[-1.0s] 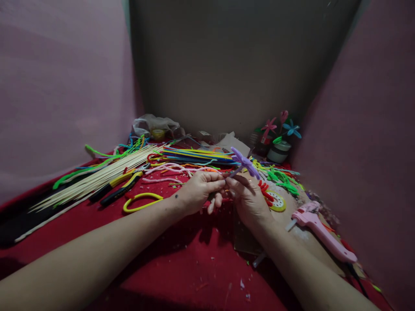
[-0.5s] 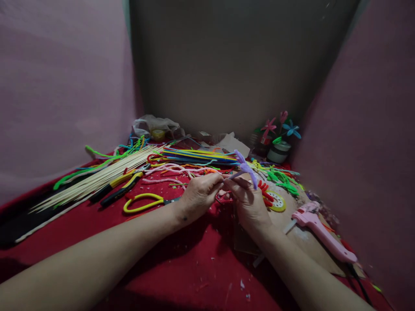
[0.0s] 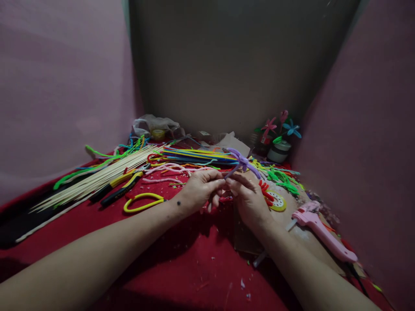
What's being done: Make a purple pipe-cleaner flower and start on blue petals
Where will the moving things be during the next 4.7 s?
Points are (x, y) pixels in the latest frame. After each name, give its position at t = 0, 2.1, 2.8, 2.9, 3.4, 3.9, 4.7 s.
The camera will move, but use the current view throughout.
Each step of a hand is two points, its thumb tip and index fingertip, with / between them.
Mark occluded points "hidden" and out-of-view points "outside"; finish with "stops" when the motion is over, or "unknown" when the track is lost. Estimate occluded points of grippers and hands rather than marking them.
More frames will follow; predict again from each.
left hand: (227, 182)/(225, 190) (233, 177)/(230, 187) (230, 179)/(226, 188) (229, 179)/(225, 188) (225, 177)/(230, 178) (226, 183)/(225, 186) (229, 178)/(228, 191)

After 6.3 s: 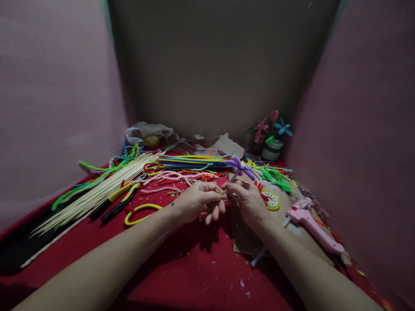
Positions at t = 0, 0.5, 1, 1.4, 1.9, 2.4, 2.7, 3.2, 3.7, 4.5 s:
purple pipe-cleaner flower with stem and white disc: (239, 169) (239, 170) (241, 170) (241, 167) (240, 167) (242, 167) (242, 170) (238, 176) (233, 185) (250, 167)
left hand: (227, 197)/(225, 203) (227, 195)/(222, 199) (221, 192)/(227, 190) (224, 190)/(228, 191) (224, 190)/(225, 193) (223, 193)/(226, 194) (225, 190)/(226, 197) (210, 170)/(211, 181) (213, 172)/(204, 197) (228, 187)/(225, 193)
right hand: (227, 184)/(226, 188) (227, 184)/(223, 188) (225, 184)/(222, 190) (227, 184)/(220, 186) (226, 186)/(223, 181) (226, 187)/(223, 181) (225, 186)/(225, 179) (227, 192)/(229, 188) (224, 194)/(219, 195) (237, 179)/(238, 182)

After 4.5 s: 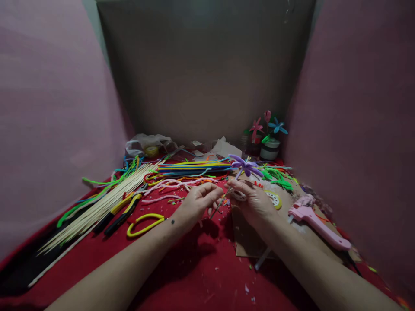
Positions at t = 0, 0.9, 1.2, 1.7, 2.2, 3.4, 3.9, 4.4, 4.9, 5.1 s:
purple pipe-cleaner flower with stem and white disc: (244, 168) (239, 169) (243, 170) (280, 149) (278, 148) (269, 152) (240, 178) (241, 184) (245, 186) (239, 186)
left hand: (224, 191)/(223, 197) (224, 197)/(225, 203) (224, 195)/(228, 204) (223, 196)/(223, 202) (232, 203)/(229, 208) (216, 184)/(216, 186) (240, 221)/(233, 219) (242, 222)/(238, 220) unknown
right hand: (232, 181)/(234, 184) (226, 190)/(222, 189) (229, 188)/(227, 190) (266, 165)/(261, 166) (263, 165)/(257, 170) (258, 169)/(254, 172) (232, 196)/(236, 209) (237, 200)/(238, 207) (237, 202)/(239, 204) (237, 203)/(237, 200)

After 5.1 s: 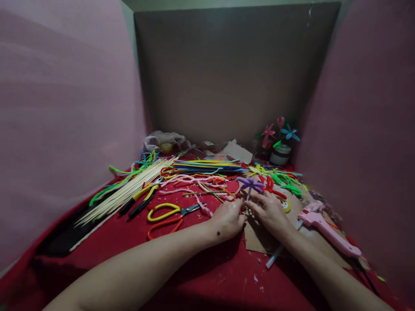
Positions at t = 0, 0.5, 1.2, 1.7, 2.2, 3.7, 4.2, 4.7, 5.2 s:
bundle of multicolored pipe cleaners: (207, 167) (207, 167) (207, 167) (207, 167) (213, 160) (212, 163) (213, 165) stops
left hand: (243, 217)/(245, 214) (244, 216)/(242, 210) (212, 182)/(216, 185) (210, 169)/(211, 162) (210, 160)/(209, 161) (205, 163)/(207, 165) (203, 166)/(203, 166) (203, 164)/(203, 163) (204, 171)/(204, 172)
right hand: (248, 201)/(247, 198) (253, 191)/(249, 195) (231, 194)/(231, 204) (228, 205)/(228, 214) (227, 205)/(228, 216) stops

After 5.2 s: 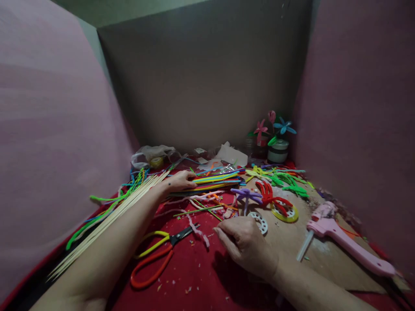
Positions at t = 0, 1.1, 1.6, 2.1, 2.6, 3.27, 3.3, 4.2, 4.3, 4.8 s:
left hand: (195, 186)/(197, 186) (195, 186)/(198, 182) (195, 189)/(199, 180) (195, 185)/(200, 174) (196, 184)/(197, 173) (197, 175)/(198, 168) (198, 175)/(199, 167) (203, 181)/(207, 174) stops
right hand: (218, 231)/(225, 245) (217, 232)/(225, 246) (216, 233)/(223, 248) (218, 234)/(223, 248) (217, 233)/(222, 247) (217, 233)/(224, 246) (217, 233)/(225, 246) (234, 172)/(234, 172) (236, 171)/(235, 173) (241, 172)/(239, 172)

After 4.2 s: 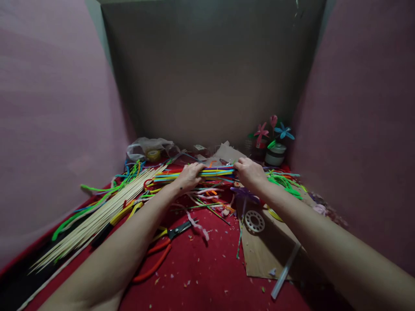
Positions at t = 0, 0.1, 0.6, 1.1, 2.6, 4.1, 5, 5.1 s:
blue pipe cleaner: hidden hidden (218, 171) (223, 170) (203, 172) (199, 172) stops
blue pipe cleaner: hidden hidden hidden hidden hidden hidden (229, 172) (240, 167)
left hand: (203, 178)/(207, 172) (203, 178)/(207, 172) (204, 179)/(208, 174) (204, 179)/(207, 175) (193, 166)/(195, 167) (203, 178)/(201, 174) stops
right hand: (235, 171)/(235, 171) (237, 170)/(236, 172) (242, 171)/(239, 172) (253, 170)/(248, 169) (259, 187)/(256, 192) (231, 180)/(232, 182) (257, 167)/(257, 168) (269, 159)/(270, 160)

